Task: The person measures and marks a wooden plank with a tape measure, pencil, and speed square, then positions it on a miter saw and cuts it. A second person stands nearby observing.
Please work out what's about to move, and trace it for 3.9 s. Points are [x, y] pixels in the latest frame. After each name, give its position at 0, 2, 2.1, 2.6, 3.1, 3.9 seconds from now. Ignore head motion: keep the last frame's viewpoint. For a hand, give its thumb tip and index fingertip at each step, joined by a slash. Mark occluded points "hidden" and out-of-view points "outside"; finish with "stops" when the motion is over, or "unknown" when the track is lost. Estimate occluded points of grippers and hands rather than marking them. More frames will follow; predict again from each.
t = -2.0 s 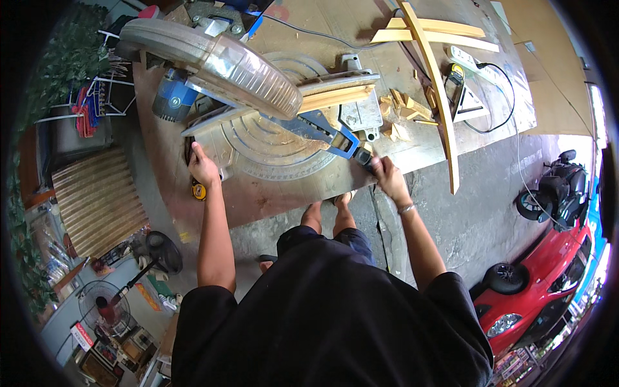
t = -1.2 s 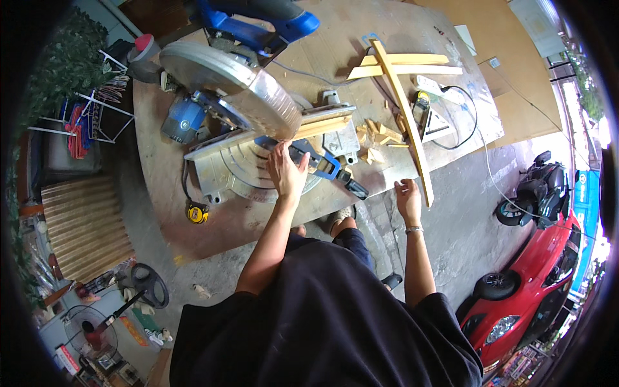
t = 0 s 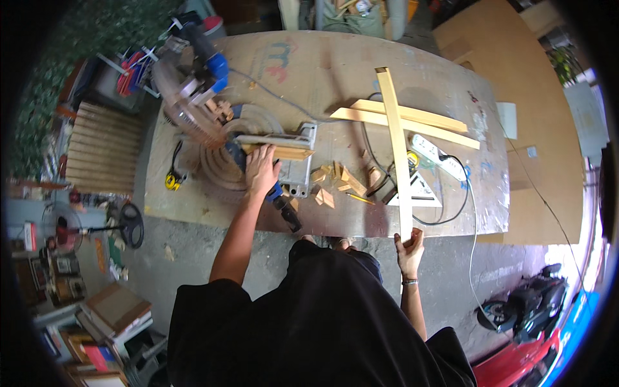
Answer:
long wooden plank: [399, 150] [348, 194] [355, 174] [233, 162] [303, 236] [302, 165]
short mitered wood piece: [279, 152] [277, 171] [277, 171] [277, 171] [277, 171] [292, 175]
left hand: [280, 162]/[274, 144] [354, 213]/[338, 203] [355, 210]/[337, 195] [312, 211]/[315, 199] [190, 217]/[196, 213] [291, 178]/[280, 179]
right hand: [397, 236]/[409, 230] [423, 162]/[429, 138] [472, 154]/[479, 134] [347, 238]/[348, 217] [384, 264]/[388, 253] [352, 180]/[354, 168]

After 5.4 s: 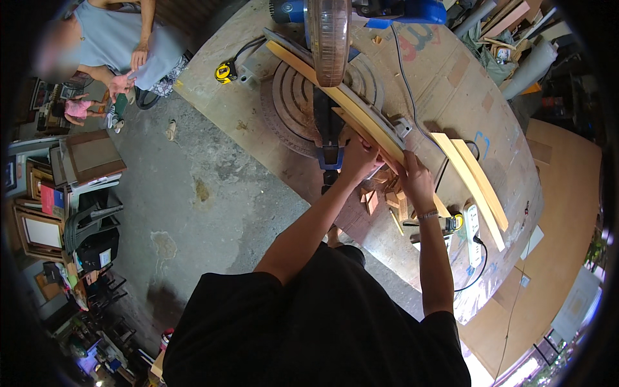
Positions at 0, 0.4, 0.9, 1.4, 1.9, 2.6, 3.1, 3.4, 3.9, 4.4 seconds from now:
short mitered wood piece: [366, 137] [365, 137] [360, 144] [371, 143] [357, 144] [350, 159] [361, 166] [356, 154] [368, 149] [359, 154]
left hand: [378, 146]/[369, 141] [377, 143]/[371, 143] [367, 151]/[360, 151] [369, 129]/[350, 131] [351, 139]/[343, 143] [350, 148]/[347, 147] [348, 166]/[353, 154] [351, 163]/[350, 150] [362, 152]/[364, 143] [350, 157]/[360, 150]
right hand: [397, 164]/[405, 153] [406, 175]/[413, 167] [409, 177]/[415, 168] [417, 183]/[423, 175] [425, 189]/[430, 180] [422, 188]/[428, 177] [427, 189]/[431, 176] [423, 186]/[428, 175] stops

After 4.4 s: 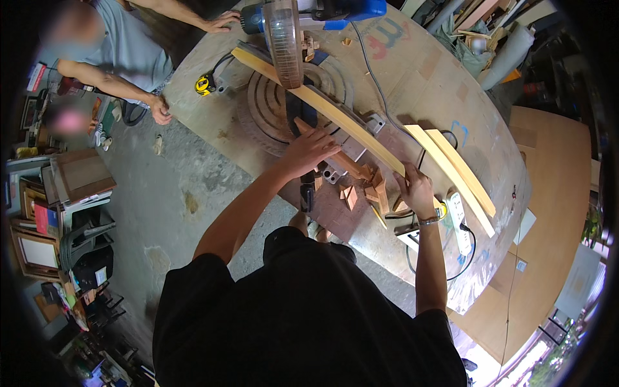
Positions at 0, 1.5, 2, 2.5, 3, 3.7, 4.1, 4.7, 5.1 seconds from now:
long wooden plank: [335, 114] [334, 124] [337, 119] [336, 115] [332, 113] [329, 109] stops
short mitered wood piece: [332, 151] [328, 141] [340, 135] [337, 132] [339, 135] [346, 140] [341, 135] stops
left hand: [326, 155]/[334, 148] [328, 150]/[321, 137] [341, 142]/[339, 124] [337, 138]/[335, 123] [339, 140]/[338, 124] [346, 147]/[344, 134] [341, 142]/[339, 125] stops
right hand: [397, 175]/[403, 165] [391, 175]/[397, 165] [393, 175]/[399, 166] [389, 174]/[395, 163] [385, 169]/[391, 160] [380, 165]/[385, 154] [377, 163]/[384, 152] stops

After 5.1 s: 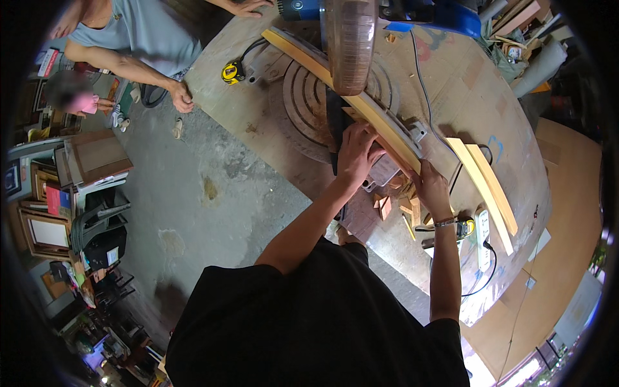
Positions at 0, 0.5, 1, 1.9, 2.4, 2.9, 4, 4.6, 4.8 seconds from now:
long wooden plank: [366, 108] [365, 110] [364, 108] [365, 109] [318, 178] [476, 189] [463, 220] stops
short mitered wood piece: [380, 141] [375, 136] [374, 134] [373, 134] [373, 131] [372, 125] [375, 124] [383, 126] [376, 122]
blue and silver miter saw: [345, 83] [345, 83] [345, 83] [345, 83] [345, 83] [345, 83] [343, 81] [356, 105] [345, 116]
left hand: [383, 151]/[379, 131] [376, 144]/[371, 127] [375, 144]/[369, 127] [376, 145]/[369, 127] [388, 155]/[369, 126] [388, 150]/[370, 124] [408, 162]/[392, 136] [406, 159]/[393, 135] [403, 157]/[391, 133]
right hand: [413, 172]/[421, 163] [413, 173]/[421, 163] [411, 171]/[422, 168] [411, 171]/[421, 167] [406, 236]/[414, 224] [433, 259]/[443, 257] outside outside [461, 28]/[435, 20]

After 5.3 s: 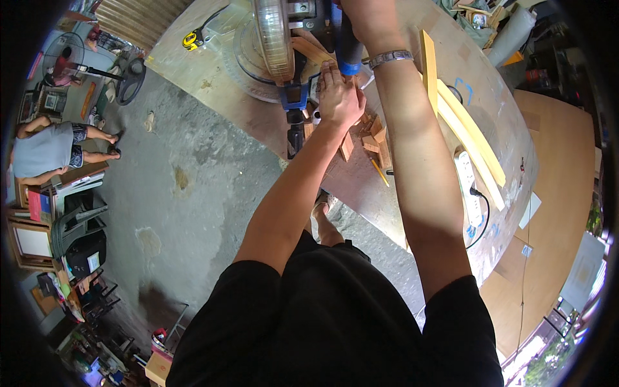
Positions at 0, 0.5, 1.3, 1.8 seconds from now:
short mitered wood piece: [320, 58] [303, 64] stops
blue and silver miter saw: [287, 50] [273, 59] [273, 64] [278, 62]

